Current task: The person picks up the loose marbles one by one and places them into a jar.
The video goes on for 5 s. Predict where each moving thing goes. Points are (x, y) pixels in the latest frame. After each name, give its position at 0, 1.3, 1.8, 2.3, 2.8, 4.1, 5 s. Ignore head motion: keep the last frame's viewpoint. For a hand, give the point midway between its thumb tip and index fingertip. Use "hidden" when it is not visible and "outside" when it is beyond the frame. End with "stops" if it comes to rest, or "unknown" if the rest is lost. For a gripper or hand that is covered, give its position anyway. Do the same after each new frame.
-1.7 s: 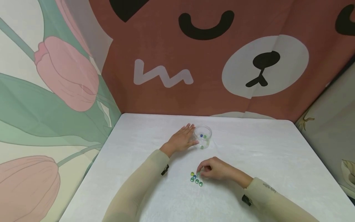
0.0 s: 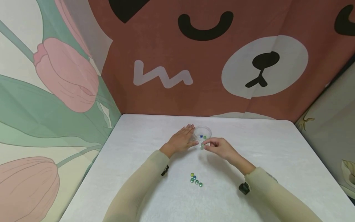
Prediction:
clear green glass marble: (203, 146) (205, 131) (205, 131) (203, 134) (202, 137) stops
right hand: (204, 147) (207, 132) (206, 131) (206, 131) (206, 135) (195, 174) (195, 176)

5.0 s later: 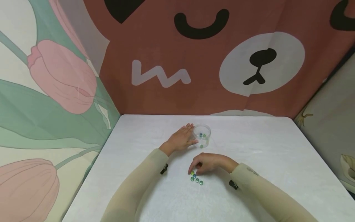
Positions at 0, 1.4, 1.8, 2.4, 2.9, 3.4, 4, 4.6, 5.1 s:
yellow glass marble: (192, 173) (193, 163) (194, 157) (199, 144) (203, 135) (204, 132) (204, 139) (204, 146) (204, 146)
right hand: (195, 175) (194, 165) (195, 158) (199, 144) (202, 136) (205, 133) (205, 131) (204, 132) (202, 136)

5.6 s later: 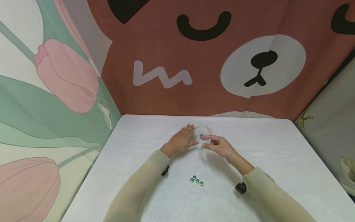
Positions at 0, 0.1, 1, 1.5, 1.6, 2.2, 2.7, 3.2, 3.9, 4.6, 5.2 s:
clear green glass marble: (201, 183) (201, 183) (201, 183) (201, 183) (201, 183) (201, 183) (201, 183) (201, 183) (201, 181) (201, 176) (202, 168)
right hand: (204, 143) (204, 144) (205, 159) (204, 164) (204, 165) (204, 174) (205, 181) (203, 184) (203, 183) (203, 177) (204, 170)

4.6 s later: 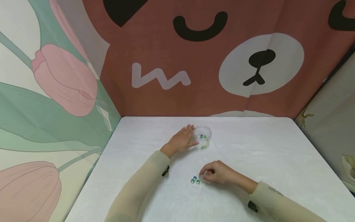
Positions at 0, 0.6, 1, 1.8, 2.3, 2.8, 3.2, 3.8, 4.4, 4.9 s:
clear green glass marble: (201, 177) (201, 168) (202, 161) (203, 149) (204, 143) (204, 138) (205, 135) (205, 133) hidden hidden
right hand: (203, 178) (203, 170) (204, 163) (205, 152) (205, 144) (205, 139) (206, 135) (206, 133) (207, 134) (206, 141)

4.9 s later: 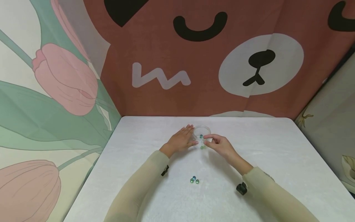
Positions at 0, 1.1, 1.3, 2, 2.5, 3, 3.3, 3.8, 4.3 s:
clear green glass marble: (197, 181) (197, 181) (197, 181) (197, 181) (197, 181) (197, 179) (197, 176) (198, 167) (200, 155)
right hand: (205, 140) (202, 163) (201, 169) (198, 180) (197, 182) (199, 179) (199, 177) (200, 168) (202, 157)

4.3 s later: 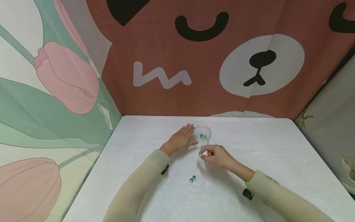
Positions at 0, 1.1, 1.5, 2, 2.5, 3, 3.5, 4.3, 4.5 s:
clear green glass marble: (200, 155) (206, 133) hidden hidden hidden hidden hidden hidden hidden
right hand: (202, 157) (206, 134) (206, 131) (204, 133) (201, 138) (199, 149) (196, 159) (195, 173) (195, 176)

